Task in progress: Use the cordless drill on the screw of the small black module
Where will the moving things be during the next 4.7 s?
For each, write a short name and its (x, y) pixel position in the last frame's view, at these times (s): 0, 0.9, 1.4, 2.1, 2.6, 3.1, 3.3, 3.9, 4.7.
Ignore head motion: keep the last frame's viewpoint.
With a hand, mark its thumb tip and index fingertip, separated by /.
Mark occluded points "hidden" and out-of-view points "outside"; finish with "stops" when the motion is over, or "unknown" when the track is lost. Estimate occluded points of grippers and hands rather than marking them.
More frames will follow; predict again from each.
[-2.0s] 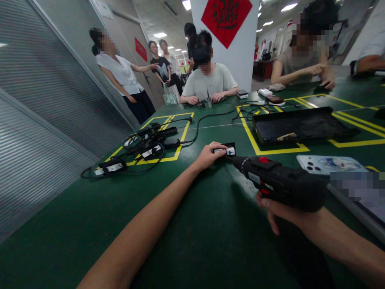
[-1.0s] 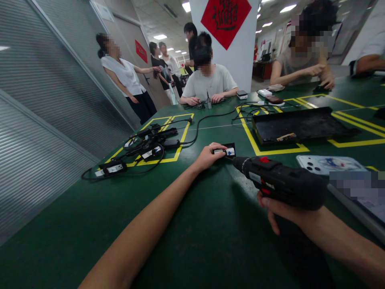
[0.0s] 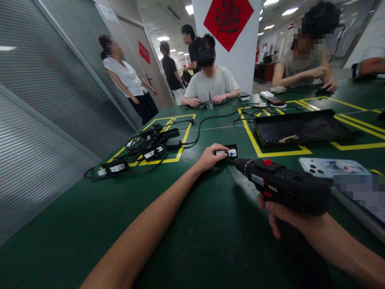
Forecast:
right hand: (266, 202)/(256, 190) (265, 201)/(259, 202) (263, 202)/(257, 199) (263, 207)/(252, 181) (265, 208)/(257, 206) (266, 206)/(258, 204) (265, 207)/(259, 207) (267, 202)/(255, 196) (264, 202)/(254, 200)

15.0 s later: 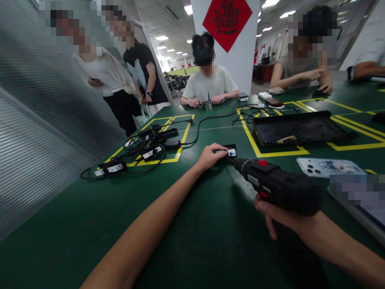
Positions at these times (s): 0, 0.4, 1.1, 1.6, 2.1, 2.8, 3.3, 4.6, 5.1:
right hand: (260, 205)/(255, 205) (261, 205)/(255, 201) (261, 203)/(256, 205) (262, 203)/(258, 207) (262, 203)/(256, 201) (261, 203)/(254, 199) (263, 203)/(253, 199) (261, 198)/(256, 201) (255, 202)/(267, 232)

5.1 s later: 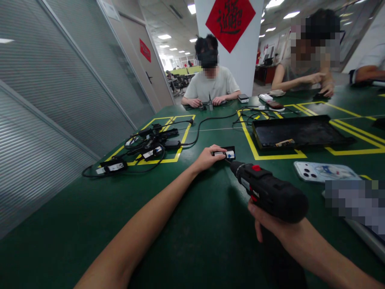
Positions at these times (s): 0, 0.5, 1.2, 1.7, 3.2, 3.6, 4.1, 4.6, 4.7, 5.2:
right hand: (249, 204)/(260, 234) (248, 206)/(252, 228) (249, 205)/(255, 231) (251, 202)/(246, 202) (251, 202)/(245, 201) (251, 200)/(243, 194) (251, 201)/(246, 203) (252, 201)/(245, 193) (252, 202)/(244, 196) (252, 209)/(248, 192)

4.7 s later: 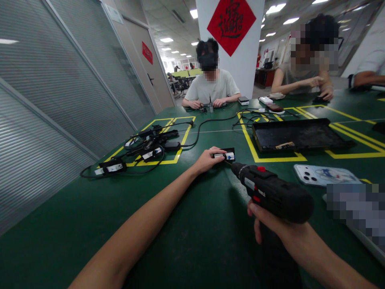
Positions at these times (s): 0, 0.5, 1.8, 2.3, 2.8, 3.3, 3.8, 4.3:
black and red cordless drill: (275, 200) (274, 208) (256, 217) stops
small black plastic piece: hidden hidden hidden hidden (180, 167) (145, 179) (150, 180) (150, 180)
left hand: (225, 158)/(227, 153) (224, 158)/(228, 153) (226, 163)/(227, 154) (225, 164)/(227, 154) (182, 171)/(185, 161) (155, 181)/(159, 176) (212, 167)/(216, 153) (226, 161)/(226, 151)

